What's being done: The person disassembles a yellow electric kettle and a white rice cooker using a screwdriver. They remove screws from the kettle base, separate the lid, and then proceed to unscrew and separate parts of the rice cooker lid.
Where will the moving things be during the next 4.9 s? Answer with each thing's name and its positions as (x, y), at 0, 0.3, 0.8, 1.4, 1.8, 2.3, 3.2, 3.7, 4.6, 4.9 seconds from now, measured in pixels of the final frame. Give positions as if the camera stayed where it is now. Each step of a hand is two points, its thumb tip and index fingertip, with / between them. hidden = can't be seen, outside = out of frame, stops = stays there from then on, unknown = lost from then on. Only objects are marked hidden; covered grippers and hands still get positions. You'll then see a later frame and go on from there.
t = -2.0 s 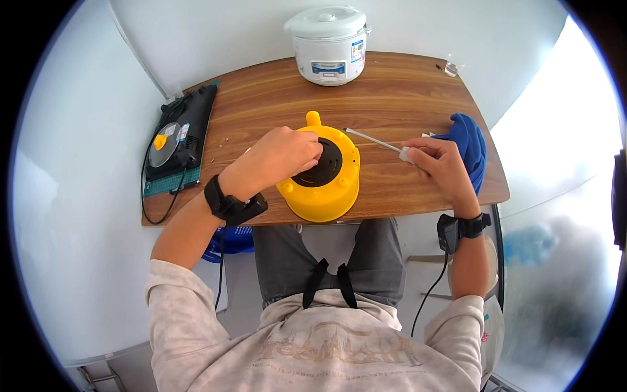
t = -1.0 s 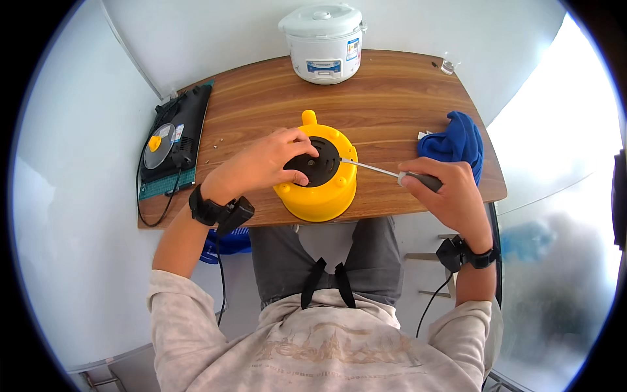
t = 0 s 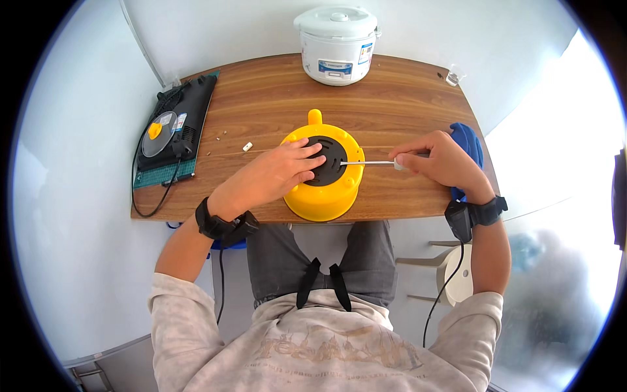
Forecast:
grey-handled screwdriver: (394, 163) (394, 165) (405, 146) (408, 144) (424, 143) (418, 143) (413, 156) (413, 160) (408, 160) (401, 161)
round black vented kettle base cover: (321, 161) (321, 158) (325, 142) (323, 139) (320, 146) (323, 154) (321, 156) stops
left hand: (309, 177)/(321, 161) (306, 173)/(321, 158) (298, 156)/(325, 141) (299, 143)/(315, 133) (298, 158)/(314, 145) (304, 163)/(313, 153) (314, 191)/(317, 153) (315, 178)/(320, 146) (314, 179)/(322, 150) (315, 182)/(318, 157)
right hand: (400, 160)/(394, 157) (400, 161)/(394, 159) (414, 135)/(407, 139) (420, 133)/(415, 138) (437, 138)/(431, 141) (430, 139)/(424, 141) (425, 151)/(419, 153) (425, 156)/(418, 157) (419, 156)/(413, 156) (413, 156)/(408, 157)

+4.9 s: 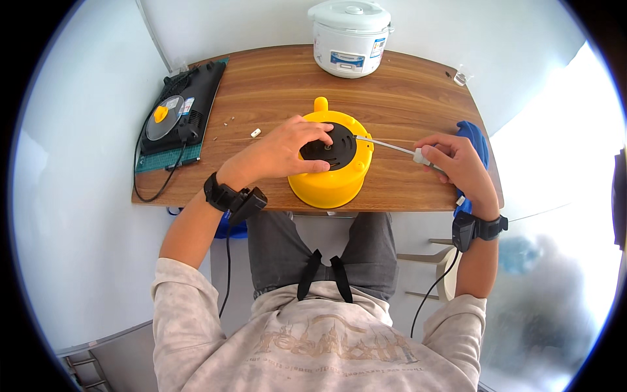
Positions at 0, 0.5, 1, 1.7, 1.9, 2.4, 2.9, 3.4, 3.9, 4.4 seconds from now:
grey-handled screwdriver: (411, 153) (409, 154) (399, 147) (409, 142) (410, 145) (407, 149) (401, 150) (383, 140) (374, 136) (369, 131)
left hand: (325, 170)/(328, 145) (321, 149)/(327, 143) (322, 149)/(325, 145) (328, 144)/(327, 142) (330, 144)/(327, 143) (329, 144)/(325, 143) (322, 147)/(328, 145) stops
right hand: (423, 148)/(417, 149) (421, 150)/(415, 150) (414, 149)/(416, 147) (425, 147)/(427, 141) (425, 150)/(427, 145) (423, 153)/(425, 148) (417, 154)/(419, 149) (399, 147)/(399, 134) (394, 141)/(387, 128) (387, 134)/(381, 124)

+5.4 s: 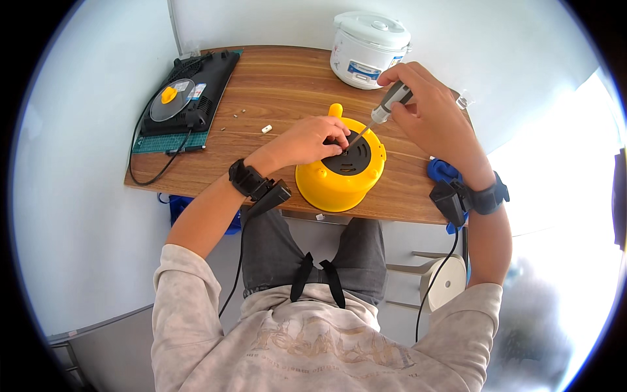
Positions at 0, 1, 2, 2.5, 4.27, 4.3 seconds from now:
grey-handled screwdriver: (379, 116) (377, 120) (360, 119) (358, 113) (370, 119) (371, 119)
right hand: (399, 103)/(385, 83) (391, 109)/(389, 83) (349, 106)/(368, 90) (358, 94)/(360, 79) (379, 107)/(379, 82) (382, 106)/(383, 82)

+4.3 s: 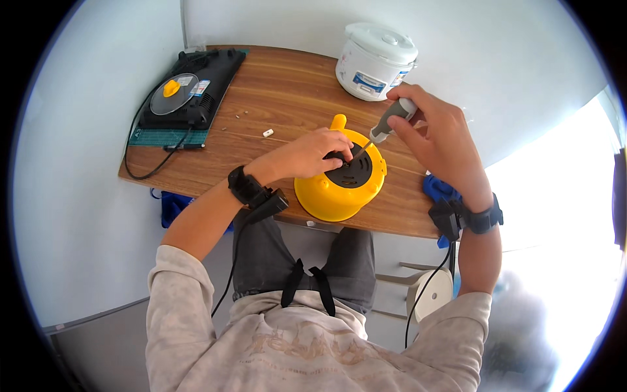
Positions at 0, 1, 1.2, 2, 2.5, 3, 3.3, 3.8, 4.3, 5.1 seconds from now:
grey-handled screwdriver: (378, 135) (368, 139) (366, 139) (370, 135) (382, 131) (380, 134) (375, 141) (375, 137) (373, 134) (382, 129)
right hand: (391, 123)/(394, 99) (377, 128)/(374, 111) (379, 129)/(381, 112) (369, 119)/(380, 99) (388, 102)/(414, 107) (398, 105)/(398, 88) (398, 114)/(392, 98) (378, 106)/(405, 107) (388, 105)/(392, 92) (406, 100)/(408, 83)

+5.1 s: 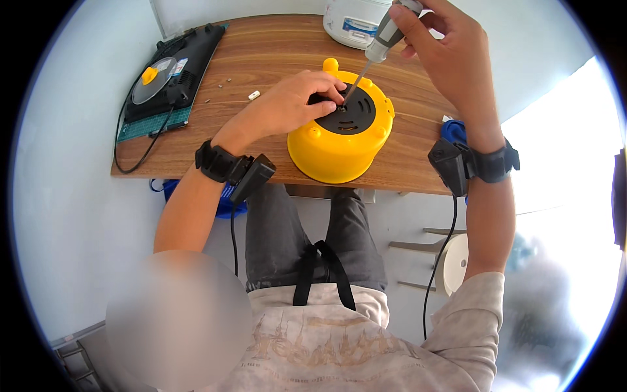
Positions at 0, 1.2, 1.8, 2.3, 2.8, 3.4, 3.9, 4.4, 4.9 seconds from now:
grey-handled screwdriver: (377, 51) (365, 58) (362, 56) (358, 57) (358, 59) (355, 43) (353, 57) (360, 57) (369, 30)
left hand: (329, 107)/(333, 103) (330, 107)/(332, 106) (329, 107)/(335, 105) (331, 107)/(336, 106) (330, 109)/(335, 105) (335, 115)/(340, 110) (338, 115)/(344, 110) (337, 115)/(344, 110) (328, 114)/(337, 111)
right hand: (399, 10)/outside (360, 15)/outside (357, 9)/outside (368, 10)/(384, 3) (378, 9)/(391, 11) (360, 24)/(374, 8) (361, 40)/(373, 16) (384, 36)/(382, 18) (350, 26)/(382, 5)

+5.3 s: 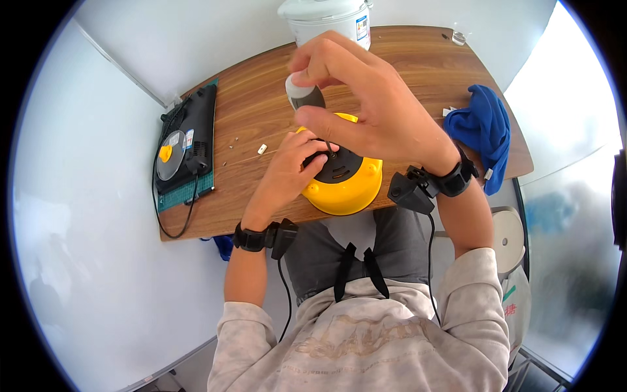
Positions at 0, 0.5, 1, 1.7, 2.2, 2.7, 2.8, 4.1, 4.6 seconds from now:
grey-handled screwdriver: (312, 108) (310, 115) (312, 112) (315, 112) (313, 117) (309, 114) (309, 117) (314, 120) (308, 116)
right hand: (303, 117)/(312, 85) (298, 131)/(304, 93) (296, 124)/(304, 89) (298, 120)/(304, 95) (302, 123)/(311, 97) (300, 125)/(309, 97) (299, 125)/(307, 100) (295, 130)/(307, 101) (299, 125)/(305, 101)

